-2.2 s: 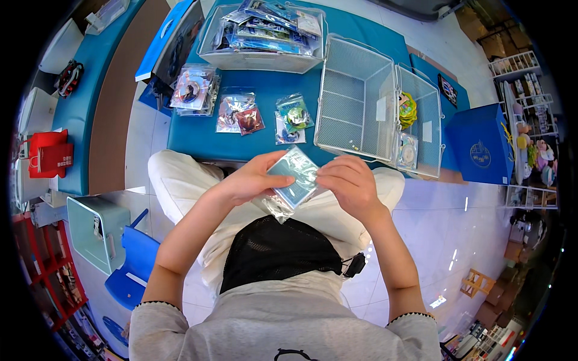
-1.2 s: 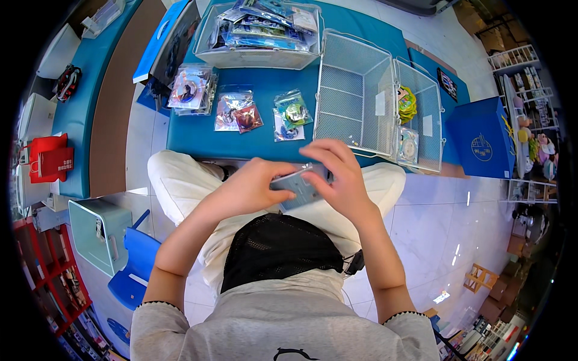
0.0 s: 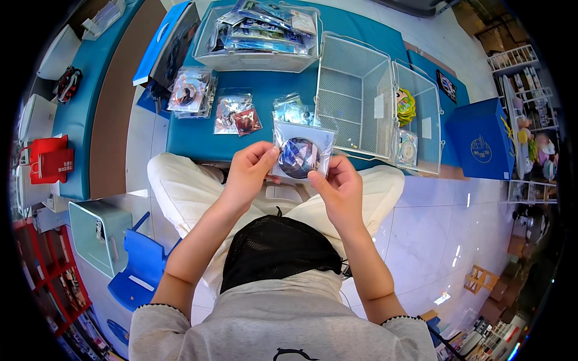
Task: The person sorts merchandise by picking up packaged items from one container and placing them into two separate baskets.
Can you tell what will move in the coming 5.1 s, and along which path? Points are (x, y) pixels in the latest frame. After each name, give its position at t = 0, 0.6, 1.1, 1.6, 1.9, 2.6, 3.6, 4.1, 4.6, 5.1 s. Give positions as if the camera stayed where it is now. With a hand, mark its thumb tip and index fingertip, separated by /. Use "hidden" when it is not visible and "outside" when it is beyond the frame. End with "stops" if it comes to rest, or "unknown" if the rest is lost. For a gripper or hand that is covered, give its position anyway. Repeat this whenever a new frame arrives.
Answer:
dark round badge in pale blue packet: (300, 153) (302, 158) (303, 168) (310, 155) (329, 157) (344, 173) (390, 161) (345, 177) (246, 106) (236, 92)
red badge packet: (247, 121) (247, 121) (247, 121) (247, 121) (247, 121) (241, 124) (301, 165) (296, 171) hidden hidden
left hand: (275, 147)/(282, 155) (276, 157)/(284, 160) (278, 166)/(286, 168) (287, 169)/(291, 163) (274, 155)/(279, 153) (246, 129)/(241, 132) (277, 169)/(294, 161) (288, 180)/(302, 165) (241, 111)/(240, 107) (235, 93)/(221, 92)
right hand: (311, 173)/(320, 169) (320, 174)/(313, 169) (321, 183)/(319, 176) (334, 159)/(321, 157) (344, 166)/(335, 168) (357, 185)/(351, 187) (399, 179)/(399, 170) (357, 187)/(356, 176) (302, 177)/(311, 156) (287, 156)/(285, 144)

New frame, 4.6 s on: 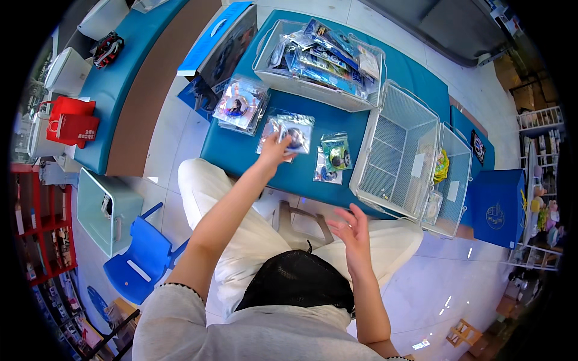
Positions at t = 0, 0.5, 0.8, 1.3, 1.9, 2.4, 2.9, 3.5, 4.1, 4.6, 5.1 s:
dark round badge in pale blue packet: (294, 134) (283, 114) (283, 112) (280, 105) stops
green Blue Lock badge packet: (336, 153) (336, 153) (336, 153) (336, 153) (336, 153) (336, 153) (336, 152) (336, 152) (327, 171) (334, 160) (323, 170)
blue badge in white packet: (327, 172) (327, 172) (327, 172) (327, 172) (327, 172) (327, 172) (325, 171) (323, 170) (317, 183) hidden hidden
blue square keychain packet: (340, 42) (340, 42) (340, 42) (340, 42) (340, 45) (358, 95) (349, 170) (291, 167) (266, 174) (312, 177) (387, 134)
left hand: (290, 139)/(288, 134) (283, 115)/(268, 109) (287, 119)/(270, 107) (287, 121)/(281, 102) (343, 59)/(348, 45) (349, 75)/(351, 83) (361, 159)/(375, 162) (291, 170)/(290, 170) (262, 175)/(266, 172) (300, 184)/(302, 189) (319, 179)/(298, 166)
right hand: (340, 226)/(351, 205) (329, 201)/(329, 187) (330, 199)/(329, 187) (339, 202)/(336, 192) (359, 208)/(358, 197) (392, 190)/(381, 182) (361, 194)/(363, 196) (314, 180)/(329, 168) (322, 176)/(340, 168) (327, 189)/(332, 186) (389, 143)/(389, 139)

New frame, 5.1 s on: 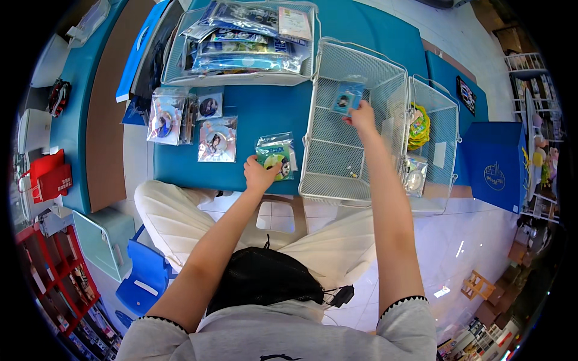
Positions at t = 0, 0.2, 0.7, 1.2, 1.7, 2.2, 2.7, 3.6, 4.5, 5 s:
green Blue Lock badge packet: (275, 158) (277, 155) (273, 153) (259, 161) (306, 184) (328, 190) (331, 167) (342, 155) (350, 160) (350, 160)
blue badge in white packet: hidden hidden hidden (282, 154) (266, 186) (271, 193) hidden hidden hidden hidden
blue square keychain packet: (347, 97) (329, 96) (325, 104) stops
long blue Blue Lock package: (244, 17) (244, 17) (244, 17) (244, 17) (244, 17) (244, 17) (244, 17) (244, 17) (258, 19) (251, 121)
left hand: (277, 165)/(252, 157) (278, 164)/(252, 153) (267, 160)/(267, 156) (251, 172)/(251, 158) (260, 185)/(277, 176) (270, 204)/(272, 182) (326, 177)/(325, 161) (338, 169)/(328, 163) (233, 25)/(240, 16) (228, 108)/(222, 106)
right hand: (350, 108)/(351, 103) (334, 108)/(336, 102) (334, 119)/(342, 105) (293, 175)/(296, 153) (320, 191)/(313, 181) (338, 204)/(333, 187) (351, 194)/(366, 177) (388, 189)/(392, 173) (360, 187)/(364, 174) (325, 167)/(321, 142)

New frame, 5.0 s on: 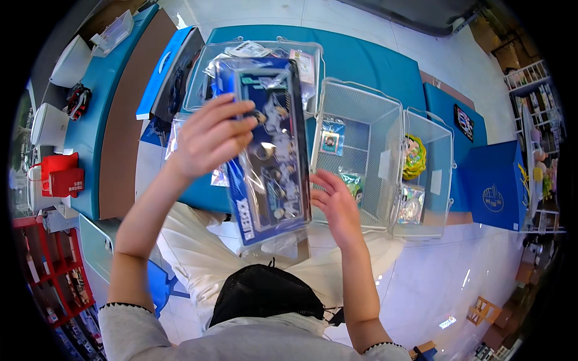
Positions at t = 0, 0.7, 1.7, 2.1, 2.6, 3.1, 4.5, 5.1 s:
long blue Blue Lock package: (266, 149) (325, 200) (400, 175) (400, 173) (405, 179) (410, 180) stops
white packet with orange-haired character: (250, 50) (250, 50) (250, 50) (250, 50) (250, 50) (255, 52) (323, 218) (260, 156)
left hand: (247, 137)/(243, 135) (276, 181)/(285, 175) (325, 231)/(337, 220) (316, 232)/(329, 223) (339, 214)/(346, 197) (254, 65)/(251, 60) (305, 218)/(309, 215) (251, 164)/(254, 166)
right hand: (325, 192)/(323, 171) (310, 231)/(324, 210) (407, 188)/(414, 176) (394, 196)/(402, 175) (409, 209)/(404, 195) (401, 241)/(407, 224) (326, 230)/(326, 222) (355, 237)/(348, 234)

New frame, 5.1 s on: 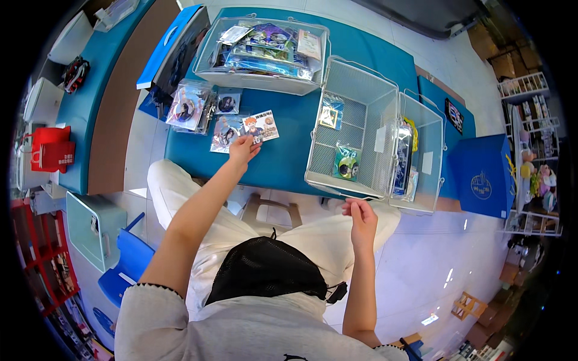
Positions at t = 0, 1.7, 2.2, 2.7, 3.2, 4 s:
white packet with orange-haired character: (260, 127) (303, 113) stops
blue pentagon Blue Lock packet: (270, 36) (287, 142) (268, 165) (280, 173) (283, 159) (283, 158)
left hand: (251, 134)/(253, 137) (274, 173)/(280, 170) (242, 180)/(254, 166) (261, 187)/(267, 180) (272, 168)/(272, 168) (270, 49)/(262, 33)
right hand: (354, 203)/(347, 201) (310, 171)/(314, 152) (273, 182)/(279, 175) (298, 189)/(308, 171) (321, 199)/(322, 186) (302, 183)/(317, 164)

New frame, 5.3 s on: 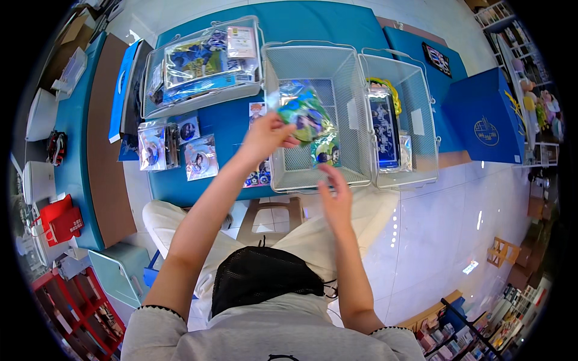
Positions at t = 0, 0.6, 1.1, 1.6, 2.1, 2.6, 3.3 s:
green pentagon Blue Lock packet: (303, 116) (325, 148) (326, 148) (326, 148) (326, 148) hidden hidden
pink packet with round keychain: (240, 42) (240, 42) (242, 40) (253, 59) (264, 158) (255, 177) (264, 219)
left hand: (295, 126)/(292, 125) (319, 146)/(310, 144) (235, 57)/(242, 44) (211, 62)/(216, 63) (226, 130)/(235, 125) (240, 179)/(246, 164) (245, 231)/(249, 209)
right hand: (320, 185)/(327, 167) (376, 190)/(377, 182) (383, 183)/(380, 179) (366, 168)/(361, 163) (288, 171)/(282, 162) (293, 157)/(299, 132) (298, 158)/(296, 156)

